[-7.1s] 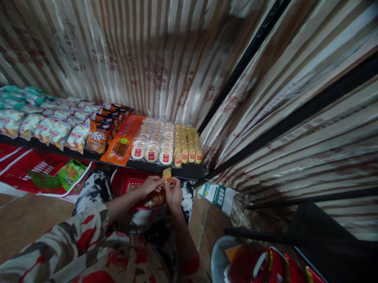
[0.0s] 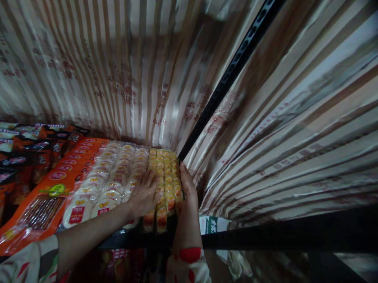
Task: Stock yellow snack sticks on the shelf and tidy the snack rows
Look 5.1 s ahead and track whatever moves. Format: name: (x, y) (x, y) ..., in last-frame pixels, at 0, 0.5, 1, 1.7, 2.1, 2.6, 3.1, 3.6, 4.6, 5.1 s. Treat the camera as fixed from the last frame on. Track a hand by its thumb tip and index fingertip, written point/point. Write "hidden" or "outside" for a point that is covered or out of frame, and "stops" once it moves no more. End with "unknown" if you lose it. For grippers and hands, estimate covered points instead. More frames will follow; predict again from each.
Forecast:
left hand: (160, 191)/(160, 177) (165, 237)/(174, 217) (160, 230)/(171, 217) (151, 257)/(162, 233) (149, 252)/(159, 229) (151, 252)/(158, 230) (163, 245)/(171, 230) (163, 237)/(173, 224) stops

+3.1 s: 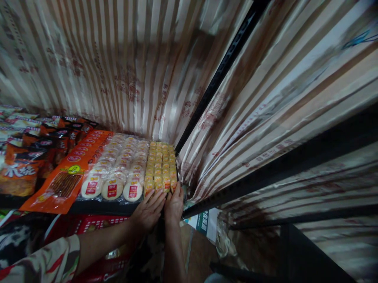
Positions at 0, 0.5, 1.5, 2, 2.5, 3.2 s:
right hand: (173, 192)/(177, 182) (174, 191)/(177, 183) (171, 191)/(177, 183) (172, 192)/(178, 182) (168, 185)/(178, 176) (168, 187)/(178, 178)

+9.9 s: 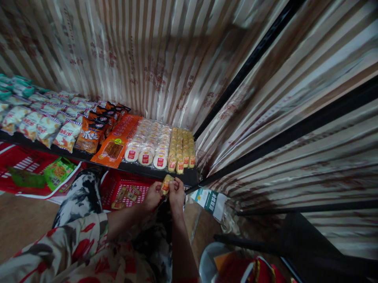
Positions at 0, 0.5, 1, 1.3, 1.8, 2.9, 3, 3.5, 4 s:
yellow snack stick pack: (167, 186) (178, 180) (187, 178) (190, 175) (191, 167) (187, 165) stops
left hand: (166, 191)/(165, 186) (174, 188)/(174, 184) (179, 185)/(181, 183) (179, 181)/(184, 178) (177, 178)/(181, 171) (176, 178)/(182, 169) (176, 178)/(182, 171) (176, 179)/(183, 172) (171, 187)/(178, 183)
right hand: (172, 182)/(174, 178) (180, 182)/(182, 179) (183, 180)/(190, 177) (187, 175)/(193, 174) (190, 169)/(195, 165) (187, 170)/(187, 167) (186, 170)/(187, 168) (187, 170)/(187, 169) (180, 180)/(179, 178)

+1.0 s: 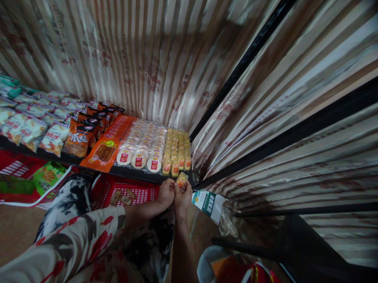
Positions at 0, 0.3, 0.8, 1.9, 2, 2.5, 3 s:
yellow snack stick pack: (182, 181) (185, 178) (186, 170) (182, 168) stops
left hand: (173, 188)/(176, 187) (174, 185)/(179, 181) (172, 182)/(176, 174) (170, 181)/(176, 172) (170, 182)/(177, 173) (170, 182)/(178, 175) (165, 191)/(172, 187)
right hand: (178, 183)/(185, 180) (182, 179)/(188, 176) (184, 172)/(190, 168) (182, 173)/(183, 170) (181, 173)/(182, 170) (182, 173)/(182, 171) (174, 184)/(173, 181)

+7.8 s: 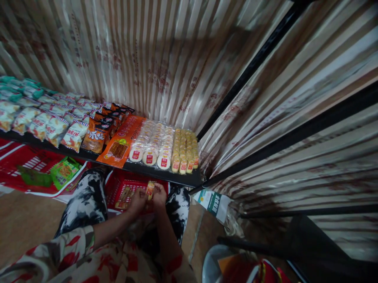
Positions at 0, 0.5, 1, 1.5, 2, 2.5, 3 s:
yellow snack stick pack: (150, 190) (158, 187) (177, 178) (189, 174) (196, 170) (199, 165) (198, 164)
left hand: (148, 195)/(145, 194) (156, 194)/(157, 186) (174, 185)/(175, 178) (184, 183)/(186, 174) (191, 175)/(194, 173) (189, 174)/(192, 170) (188, 174)/(191, 170)
right hand: (152, 187)/(154, 185) (162, 187)/(161, 182) (179, 181)/(182, 176) (188, 178)/(194, 173) (195, 174)/(201, 169) (197, 169)/(204, 165) (196, 169)/(197, 166)

